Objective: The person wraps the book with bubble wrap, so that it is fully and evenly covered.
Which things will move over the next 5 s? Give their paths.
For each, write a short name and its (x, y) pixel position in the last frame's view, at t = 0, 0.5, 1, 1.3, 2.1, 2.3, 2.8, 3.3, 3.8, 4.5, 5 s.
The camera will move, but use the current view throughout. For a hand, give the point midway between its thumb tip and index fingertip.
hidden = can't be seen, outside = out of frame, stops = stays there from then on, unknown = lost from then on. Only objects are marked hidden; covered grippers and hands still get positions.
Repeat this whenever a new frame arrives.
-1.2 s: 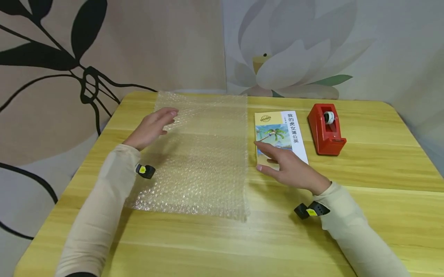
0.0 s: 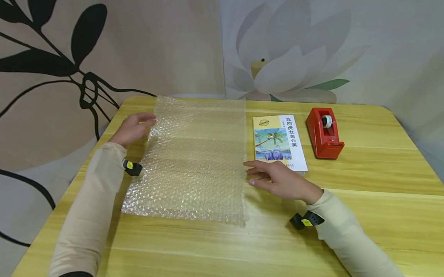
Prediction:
clear bubble wrap sheet: (194, 154) (194, 154) (193, 154) (191, 157) (185, 158) (185, 157) (184, 157) (183, 157) (193, 156) stops
left hand: (152, 118) (152, 124) (149, 125) (144, 130) (133, 139) (132, 141) (129, 143) (128, 141) (140, 134) (170, 134) (184, 133)
right hand: (241, 173) (239, 179) (239, 178) (239, 175) (236, 162) (236, 160) (234, 156) (234, 155) (247, 152) (263, 150) (267, 149)

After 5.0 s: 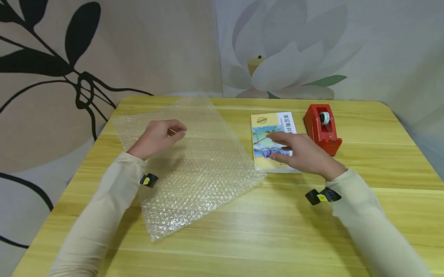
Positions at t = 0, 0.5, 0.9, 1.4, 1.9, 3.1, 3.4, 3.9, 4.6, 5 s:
left hand: (181, 132) (196, 134) (206, 132) (216, 129) (235, 126) (255, 130) (258, 132) (261, 130) (266, 127) (269, 136)
right hand: (265, 147) (270, 148) (275, 147) (280, 146) (284, 146) (284, 150) (284, 150) (285, 151) stops

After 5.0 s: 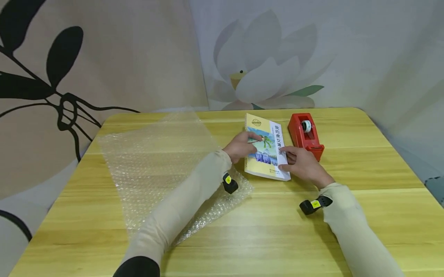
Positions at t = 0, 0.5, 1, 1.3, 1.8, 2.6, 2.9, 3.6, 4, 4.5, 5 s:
yellow illustrated paperback book: (266, 147) (264, 146) (261, 142) (254, 144) (238, 147) (218, 151) (212, 152) (193, 153) (185, 152) (177, 153) (172, 154)
left hand: (255, 145) (252, 142) (246, 140) (238, 144) (222, 147) (202, 153) (195, 155) (176, 156) (169, 155) (161, 155) (155, 155)
right hand: (275, 159) (274, 154) (270, 147) (264, 148) (250, 150) (230, 155) (224, 157) (206, 160) (198, 161) (191, 164) (185, 163)

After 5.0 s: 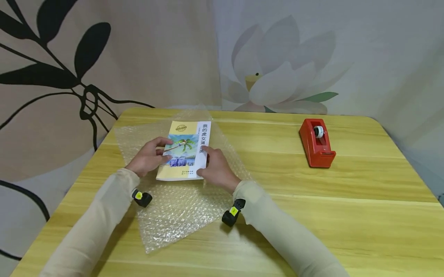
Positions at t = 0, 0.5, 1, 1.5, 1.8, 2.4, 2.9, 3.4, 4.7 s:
left hand: (169, 150) (167, 148) (167, 149) (167, 150) (166, 150) (167, 148) (167, 150) (171, 157) (170, 159)
right hand: (197, 159) (196, 156) (195, 158) (195, 158) (194, 159) (192, 157) (192, 160) (188, 166) (173, 216)

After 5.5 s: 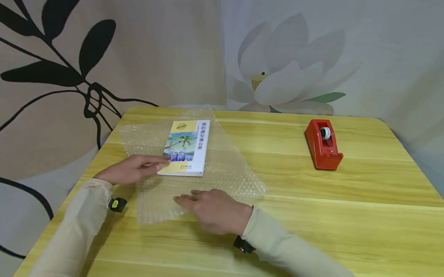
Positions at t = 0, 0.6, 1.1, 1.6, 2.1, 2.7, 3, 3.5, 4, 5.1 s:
clear bubble wrap sheet: (186, 180) (190, 160) (186, 156) (187, 155) (185, 155) (186, 153) (187, 153) (187, 153) (188, 152) (191, 151)
left hand: (162, 165) (155, 149) unknown
right hand: (185, 207) (185, 174) (189, 149) (193, 140) (182, 148) (176, 162) stops

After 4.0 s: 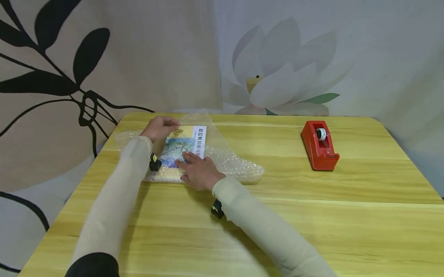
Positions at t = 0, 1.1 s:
left hand: (175, 127) (181, 116)

